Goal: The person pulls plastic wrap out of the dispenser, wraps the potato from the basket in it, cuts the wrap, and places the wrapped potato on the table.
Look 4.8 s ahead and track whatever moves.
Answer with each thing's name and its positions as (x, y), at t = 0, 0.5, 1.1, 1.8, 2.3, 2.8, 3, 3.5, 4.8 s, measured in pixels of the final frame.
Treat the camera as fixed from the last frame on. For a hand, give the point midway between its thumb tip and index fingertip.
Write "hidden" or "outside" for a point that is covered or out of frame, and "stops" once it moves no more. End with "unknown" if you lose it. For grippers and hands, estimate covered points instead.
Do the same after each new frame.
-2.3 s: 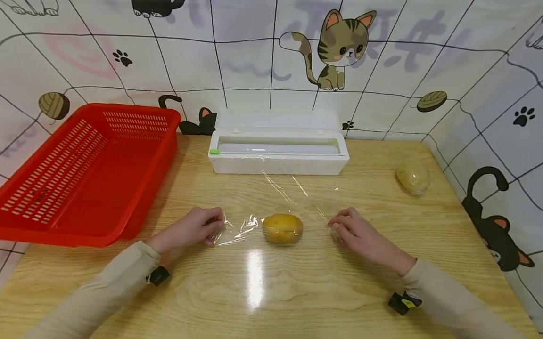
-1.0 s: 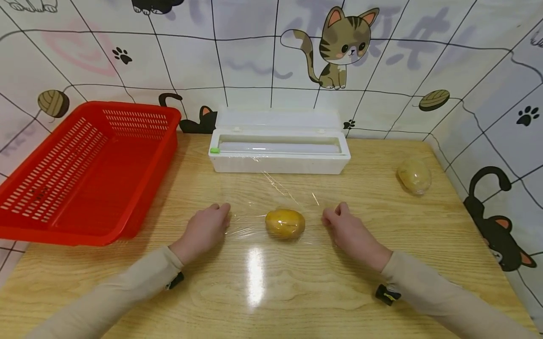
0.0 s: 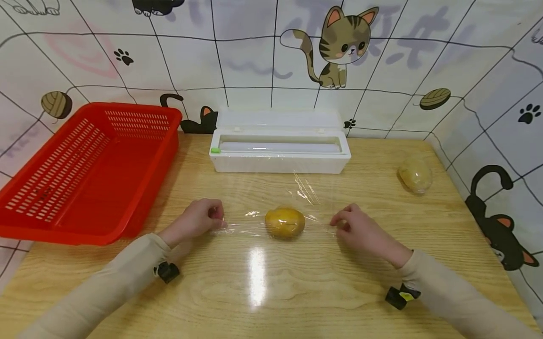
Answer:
yellow-brown potato: (285, 223) (285, 223) (285, 223) (280, 228) (281, 232) (281, 228) (281, 227) (282, 223) (280, 199)
clear plastic wrap sheet: (278, 201) (278, 201) (278, 201) (278, 198) (279, 199) (281, 200) (282, 199) (279, 197) (280, 185)
left hand: (225, 223) (225, 225) (234, 225) (278, 225) (279, 226) (280, 220) (280, 218) (275, 221) (278, 201)
right hand: (339, 230) (341, 231) (321, 214) (281, 217) (285, 221) (294, 236) (294, 234) (293, 227) (289, 203)

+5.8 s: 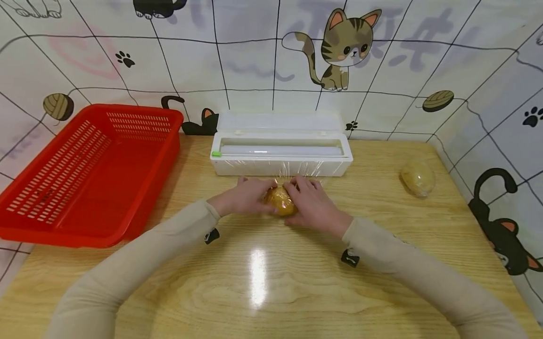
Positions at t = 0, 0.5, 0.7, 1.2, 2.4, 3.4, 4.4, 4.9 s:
yellow-brown potato: (282, 201) (281, 207) (283, 205) (284, 201) (283, 189) stops
left hand: (281, 200) (279, 210) (280, 210) (283, 205) (281, 191) (226, 155) stops
right hand: (287, 205) (286, 211) (287, 208) (289, 202) (292, 192) (254, 166) (281, 157) (348, 158)

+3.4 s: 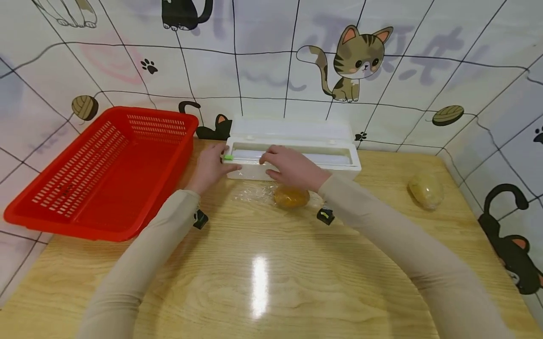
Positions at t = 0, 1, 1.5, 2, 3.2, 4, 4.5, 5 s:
green slide cutter: (227, 157) hidden hidden (357, 165) hidden hidden (356, 164) (356, 164)
left hand: (238, 159) (237, 158) (236, 159) (235, 158) (242, 172) (247, 172) (254, 182) (258, 188)
right hand: (265, 170) (292, 162) (357, 167) (344, 165) (345, 170) (346, 174) (334, 182) (325, 194)

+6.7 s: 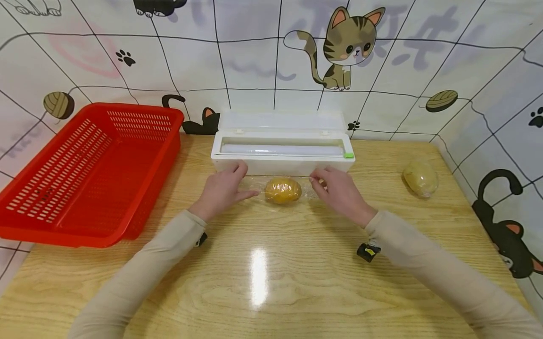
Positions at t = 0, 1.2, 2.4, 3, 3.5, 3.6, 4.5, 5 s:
yellow-brown potato: (283, 190) (281, 194) (281, 193) (284, 196) (284, 195) (284, 196) (285, 200) (287, 205)
clear plastic wrap sheet: (283, 190) (281, 193) (281, 191) (285, 195) (287, 195) (287, 196) (288, 201) (290, 207)
left hand: (253, 187) (252, 195) (279, 200) (288, 192) (286, 194) (286, 192) (294, 195) (296, 200)
right hand: (314, 181) (312, 205) (296, 198) (306, 197) (315, 203) (313, 204) (305, 218) (306, 220)

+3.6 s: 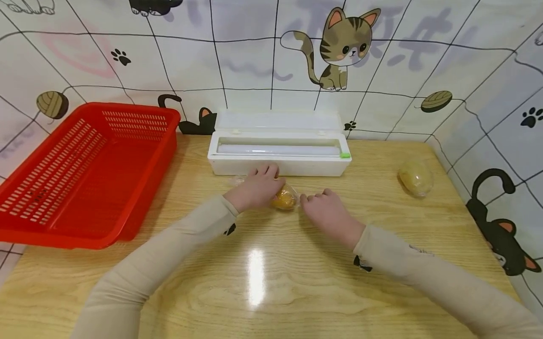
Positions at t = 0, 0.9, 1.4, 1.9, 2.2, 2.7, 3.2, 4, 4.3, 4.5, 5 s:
yellow-brown potato: (281, 196) (282, 200) (284, 204) (287, 208) (288, 206) (287, 207) (285, 208) stops
clear plastic wrap sheet: (284, 196) (286, 201) (288, 206) (290, 209) (290, 210) (288, 211) (286, 212) (285, 207) stops
left hand: (284, 192) (291, 195) (293, 200) (298, 203) (298, 212) (297, 214) (294, 214) (294, 197) (292, 196) (293, 195) (287, 200)
right hand: (310, 204) (302, 218) (303, 220) (310, 221) (310, 224) (303, 228) (299, 218) (290, 198) (292, 194) (289, 192) (285, 198)

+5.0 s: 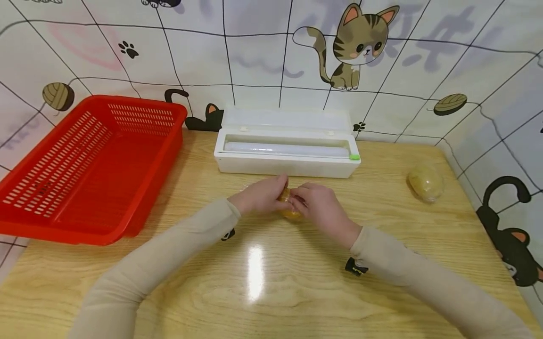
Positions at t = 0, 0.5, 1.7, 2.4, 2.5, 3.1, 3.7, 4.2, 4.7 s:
clear plastic wrap sheet: (290, 205) (278, 205) (287, 209) (289, 209) (290, 208) (291, 207) (292, 210) (287, 205) (287, 211)
left hand: (294, 201) (270, 207) (290, 231) (291, 224) (291, 221) (295, 218) (292, 213) (290, 201) (293, 209)
right hand: (292, 199) (293, 201) (293, 209) (294, 208) (295, 208) (296, 208) (298, 209) (294, 200) (290, 200)

